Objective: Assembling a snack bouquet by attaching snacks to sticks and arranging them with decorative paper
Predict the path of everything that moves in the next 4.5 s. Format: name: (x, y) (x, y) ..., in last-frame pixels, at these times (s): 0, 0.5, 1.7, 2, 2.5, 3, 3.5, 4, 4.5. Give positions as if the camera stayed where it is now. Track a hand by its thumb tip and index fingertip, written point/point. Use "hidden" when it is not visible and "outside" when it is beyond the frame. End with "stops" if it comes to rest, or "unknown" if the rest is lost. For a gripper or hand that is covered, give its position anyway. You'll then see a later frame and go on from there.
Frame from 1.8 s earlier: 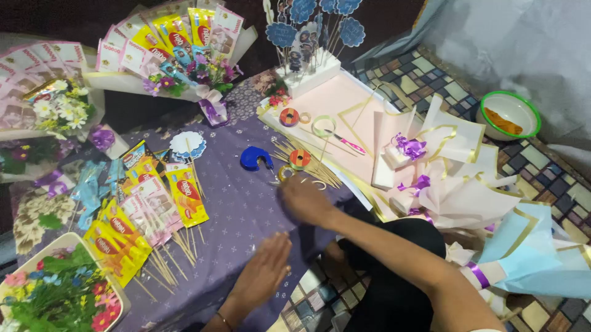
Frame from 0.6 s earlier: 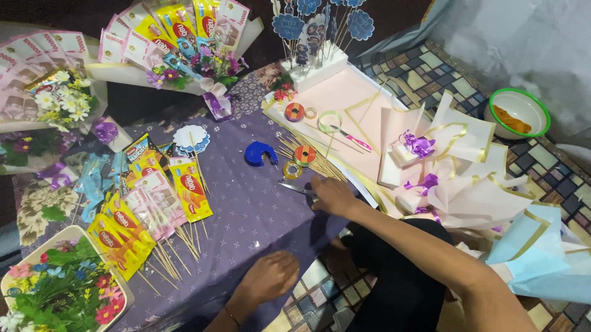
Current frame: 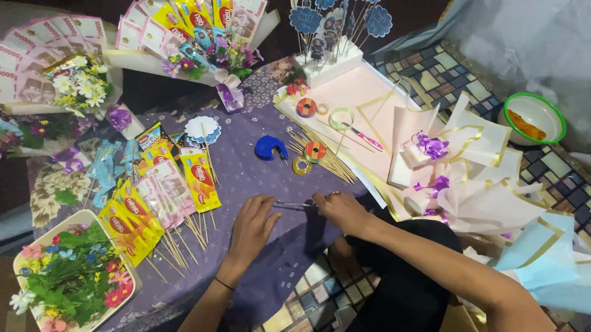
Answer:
cream-handled scissors: (305, 206) (301, 212) (331, 183) stops
white gold-edged bouquet wrapper with purple bow: (457, 141) (457, 141) (457, 141) (457, 141) (457, 141) (457, 141) (458, 134) (340, 148) (287, 158)
left hand: (282, 214)/(276, 199) (270, 213)/(267, 217) (300, 245)/(301, 236) (302, 246)/(305, 240) (303, 255)/(296, 263) (322, 200)/(326, 201) (362, 183)/(369, 187) (305, 180)/(318, 180) (284, 190)/(286, 192)
right hand: (321, 211)/(322, 205) (315, 217)/(317, 209) (312, 241)/(309, 239) (312, 242)/(313, 243) (338, 209)/(336, 209) (426, 165)/(417, 145) (426, 151)/(422, 147) (323, 203)/(322, 196) (323, 196)/(300, 184)

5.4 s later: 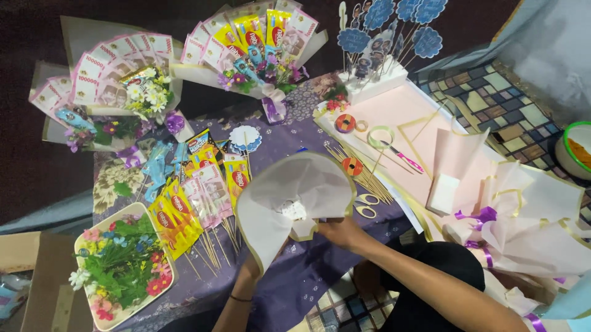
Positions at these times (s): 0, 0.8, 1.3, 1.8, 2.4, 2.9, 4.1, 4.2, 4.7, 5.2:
white gold-edged bouquet wrapper with purple bow: (295, 207) (277, 185) (281, 188) (279, 187) (298, 197) (312, 191) (317, 202) (318, 202) (322, 205) (295, 192)
left hand: (288, 228)/(282, 211) (290, 224)/(285, 212) (290, 222)/(289, 208) (291, 217)/(286, 208) (313, 227)/(300, 210) (305, 231)/(300, 228) (301, 248)/(294, 234) (301, 249)/(297, 232) (304, 254)/(300, 238) (305, 230)/(286, 219)
right hand: (314, 230)/(312, 214) (308, 224)/(297, 202) (317, 189)/(313, 182) (312, 189)/(315, 197) (321, 196)/(313, 198) (315, 216)/(311, 217) (310, 223)/(316, 223) (311, 226)/(317, 227) (313, 235)/(323, 227) (317, 199)/(314, 197)

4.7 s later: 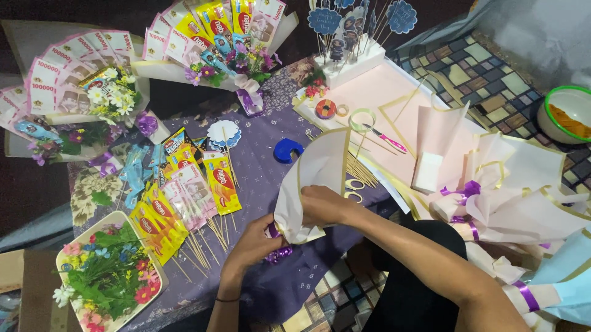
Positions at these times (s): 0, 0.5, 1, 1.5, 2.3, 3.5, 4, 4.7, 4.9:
white gold-edged bouquet wrapper with purple bow: (305, 194) (275, 183) (240, 177) (246, 177) (232, 184) (214, 191) (218, 190) (244, 164) (255, 154)
left hand: (291, 244)/(287, 229) (290, 220)/(273, 211) (252, 200)/(256, 200) (266, 207)/(266, 206) (260, 204)/(264, 198) (253, 203)/(253, 195) (257, 204)/(257, 197) (268, 210)/(267, 201) (270, 212)/(267, 195)
right hand: (300, 224)/(310, 215) (300, 188)/(297, 186) (291, 205)/(287, 193) (281, 216)/(277, 212) (282, 216)/(280, 212) (289, 218)/(293, 219) (289, 212)/(284, 180) (294, 203)/(296, 178) (294, 204)/(296, 185)

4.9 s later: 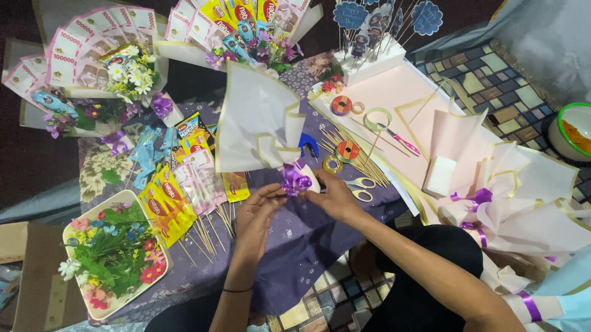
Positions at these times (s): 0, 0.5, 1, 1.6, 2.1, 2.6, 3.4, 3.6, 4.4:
white gold-edged bouquet wrapper with purple bow: (268, 143) (268, 149) (267, 149) (270, 147) (264, 156) stops
left hand: (280, 202)/(278, 185) (295, 206)/(290, 182) (263, 192)/(257, 184) (286, 208)/(283, 200) (287, 201)/(279, 187) (264, 192)/(263, 197) (289, 197)/(272, 188) (297, 205)/(273, 191) (281, 199)/(278, 193)
right hand: (303, 196)/(305, 178) (296, 202)/(296, 192) (297, 203)/(296, 192) (298, 199)/(298, 189) (294, 207)/(294, 196) (296, 208)/(295, 196) stops

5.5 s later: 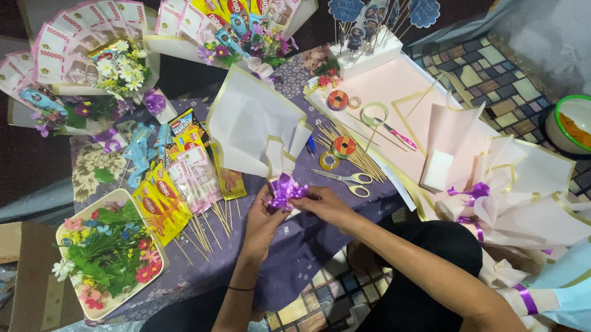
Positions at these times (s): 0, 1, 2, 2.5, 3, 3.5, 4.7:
white gold-edged bouquet wrapper with purple bow: (268, 146) (287, 149) (277, 157) (281, 156) (271, 158) (252, 164) (257, 169)
left hand: (297, 210)/(278, 181) (295, 208)/(283, 182) (290, 200)/(288, 192) (287, 205)/(290, 195) (289, 205)/(283, 194) (272, 204)/(270, 196) (272, 206)/(272, 198)
right hand: (295, 202)/(293, 201) (297, 202)/(298, 183) (292, 199)/(292, 191) (293, 200)/(296, 194) (291, 205)/(291, 185) (335, 144)/(330, 141) (348, 153)/(343, 131)

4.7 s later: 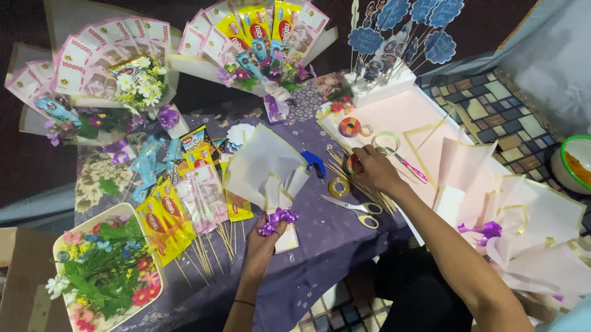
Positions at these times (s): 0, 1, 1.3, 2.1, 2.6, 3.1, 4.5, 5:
white gold-edged bouquet wrapper with purple bow: (270, 187) (276, 179) (276, 177) (293, 171) (288, 173) (286, 182) (258, 189) (295, 184)
yellow wafer packet and pink banknote on sticks: (236, 198) (236, 198) (228, 176) (234, 174) (215, 185) (210, 174) (346, 190) (374, 203)
left hand: (283, 226)/(283, 218) (288, 225)/(284, 228) (282, 226)/(278, 227) (240, 251)/(238, 246) (282, 226)/(277, 219) (290, 235)/(287, 223) (270, 241)/(255, 224) (357, 191)/(352, 188)
right hand: (359, 175)/(354, 154) (237, 233)/(228, 234) (223, 209)/(221, 196) (230, 190)/(243, 185) (215, 186)/(224, 178) (210, 174)/(218, 155) (346, 180)/(343, 177) (361, 192)/(352, 187)

